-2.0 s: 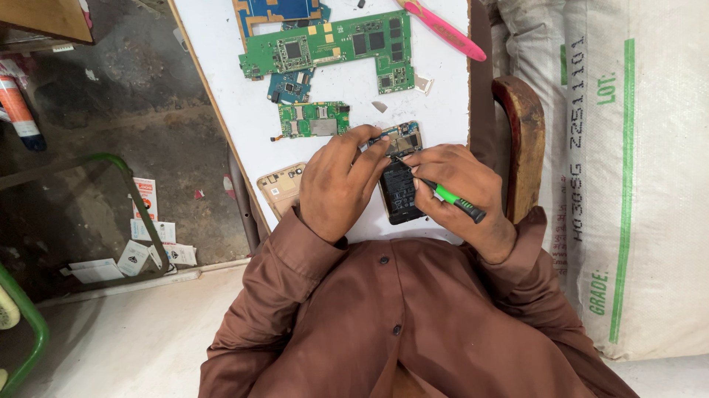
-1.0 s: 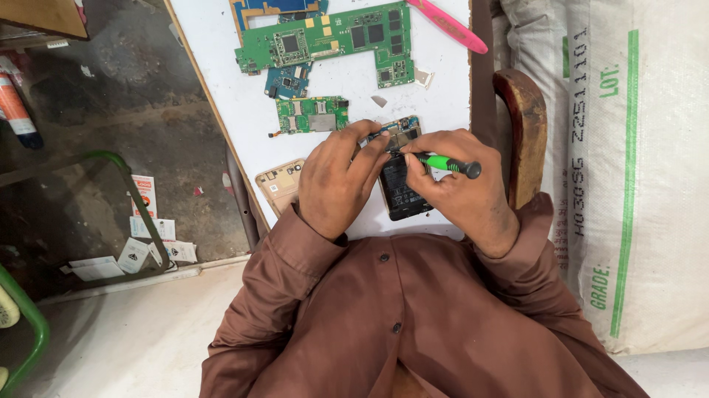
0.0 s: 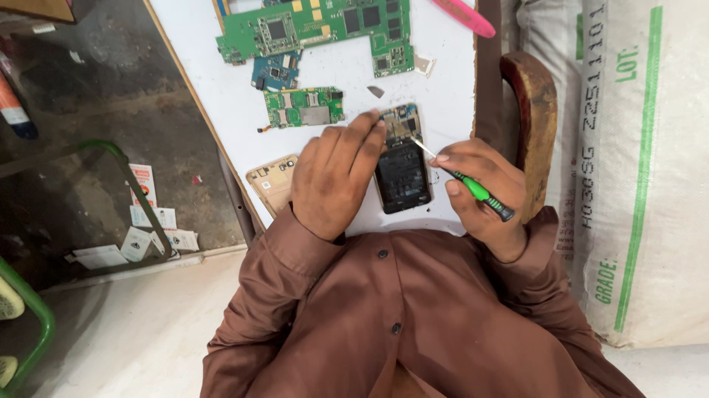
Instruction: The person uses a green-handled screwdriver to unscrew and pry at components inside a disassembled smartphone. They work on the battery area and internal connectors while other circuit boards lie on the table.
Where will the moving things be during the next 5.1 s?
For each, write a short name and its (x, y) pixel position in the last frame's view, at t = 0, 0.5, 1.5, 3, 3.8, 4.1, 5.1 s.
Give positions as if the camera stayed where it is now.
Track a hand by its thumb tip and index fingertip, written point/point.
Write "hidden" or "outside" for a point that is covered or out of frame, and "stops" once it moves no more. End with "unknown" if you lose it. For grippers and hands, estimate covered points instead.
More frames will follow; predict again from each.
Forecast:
green-handled screwdriver: (464, 180) (463, 172) (452, 191) (453, 186) (455, 182) stops
opened smartphone with exposed battery: (400, 158) (395, 157) (402, 137) (405, 137) (406, 134) stops
left hand: (377, 148)/(379, 122) (411, 198)/(378, 134) (383, 168)/(398, 126) (396, 171)/(412, 130) (398, 151)/(414, 127) (399, 164)/(415, 131) (397, 166)/(411, 131)

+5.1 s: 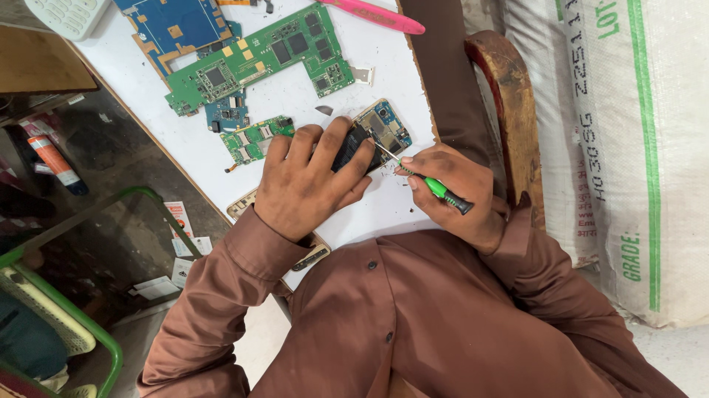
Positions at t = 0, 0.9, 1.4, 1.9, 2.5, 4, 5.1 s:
green-handled screwdriver: (427, 181) (424, 182) (399, 194) (399, 192) (397, 192) (436, 184) (422, 185)
left hand: (365, 177)/(367, 143) (366, 175)/(367, 141) (364, 173)/(365, 141) (364, 173)/(365, 141) (364, 175)/(366, 141) (349, 168)/(357, 142) (363, 180)/(359, 146)
right hand: (411, 177)/(406, 159) (409, 177)/(406, 158) (392, 183)/(386, 168) (393, 179)/(386, 165) (393, 179)/(382, 165) (418, 177)/(425, 159) (405, 178)/(408, 165)

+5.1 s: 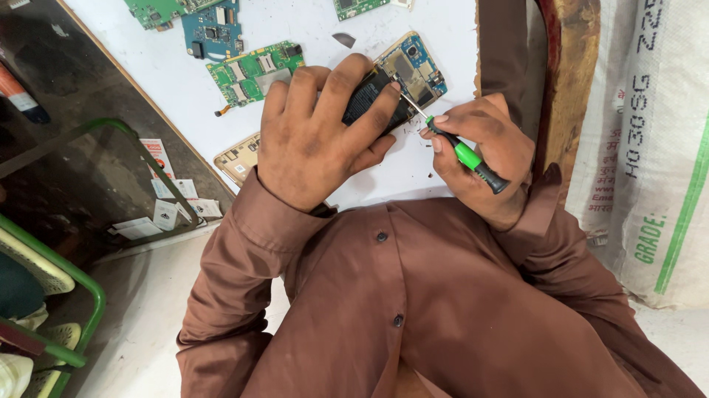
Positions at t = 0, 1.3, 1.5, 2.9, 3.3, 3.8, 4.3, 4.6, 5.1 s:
green-handled screwdriver: (455, 145) (463, 138) (464, 138) (438, 147) (433, 150) (426, 152) stops
left hand: (384, 133)/(387, 91) (389, 129)/(393, 83) (387, 124)/(397, 84) (385, 135)/(375, 66) (387, 132)/(375, 67) (386, 128)/(373, 67) (384, 130)/(373, 67) (385, 127)/(375, 66) (381, 131)/(370, 73)
right hand: (434, 135)/(442, 120) (443, 129)/(449, 115) (442, 129)/(451, 114) (424, 136)/(431, 125) (418, 134)/(429, 130) (417, 128)/(421, 127) stops

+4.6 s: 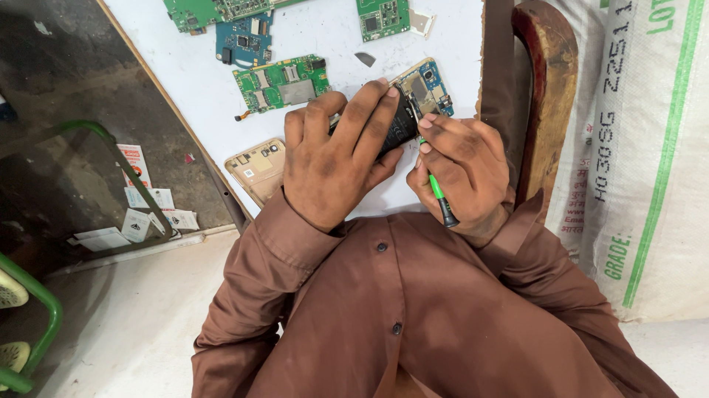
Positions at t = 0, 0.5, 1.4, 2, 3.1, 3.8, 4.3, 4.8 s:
green-handled screwdriver: (429, 168) (431, 169) (445, 167) (453, 165) (447, 166) (480, 143) (476, 141) (472, 136)
left hand: (392, 145)/(391, 89) (388, 148)/(386, 95) (388, 146)/(390, 108) (389, 144)/(399, 109) (397, 147)/(392, 93) stops
right hand: (425, 149)/(425, 149) (426, 151)/(426, 147) (430, 154)/(442, 144) (436, 150)/(449, 145) (432, 146)/(446, 141) (455, 163)/(474, 113) (449, 162)/(472, 107) (450, 145)/(464, 108)

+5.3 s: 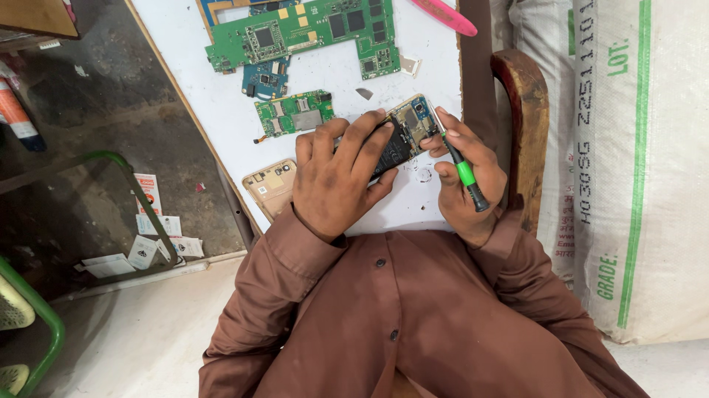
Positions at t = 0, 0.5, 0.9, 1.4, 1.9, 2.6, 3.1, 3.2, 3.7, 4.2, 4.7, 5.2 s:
green-handled screwdriver: (458, 159) (453, 158) (453, 158) (450, 177) (439, 179) (425, 186) (424, 186) (425, 186) (431, 187) (446, 184) (480, 171) (489, 133)
left hand: (387, 172)/(387, 125) (389, 171)/(387, 124) (389, 171)/(387, 124) (391, 173)/(389, 125) (389, 170)/(387, 124) (388, 168)/(388, 123) (390, 161)/(398, 129) (389, 162)/(399, 130) (392, 167)/(407, 125) (396, 166)/(411, 129) stops
right hand: (439, 167)/(448, 136) (437, 154)/(443, 133) (436, 153)/(440, 132) (425, 183)/(437, 152) (412, 185)/(429, 156) (411, 170)/(418, 166) (408, 169)/(415, 165) (411, 168)/(417, 165) (414, 172)/(424, 165) (426, 175)/(439, 160) (466, 190)/(463, 142) (464, 147)/(469, 116)

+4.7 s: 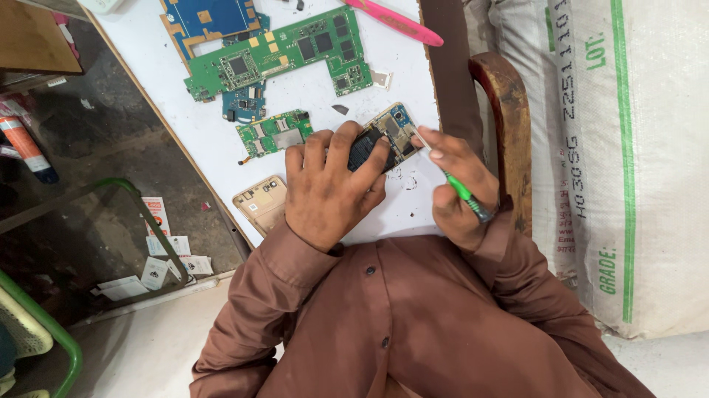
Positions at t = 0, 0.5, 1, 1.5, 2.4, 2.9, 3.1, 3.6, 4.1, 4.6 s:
green-handled screwdriver: (450, 177) (456, 139) (443, 143) (433, 153) (435, 191) (429, 184) (427, 184) (427, 183) (432, 185) (432, 185)
left hand: (377, 175)/(383, 140) (370, 173)/(381, 143) (365, 171)/(379, 141) (366, 174)/(380, 143) (369, 181)/(364, 134) (367, 179)/(359, 139) (367, 179)/(360, 140) (362, 178)/(362, 145) (363, 172)/(374, 146) (368, 177)/(379, 145)
right hand: (437, 197)/(432, 149) (433, 155)/(436, 124) (422, 143)/(420, 127) (417, 149)/(409, 137) (423, 186)/(411, 170) (422, 179)/(417, 161) stops

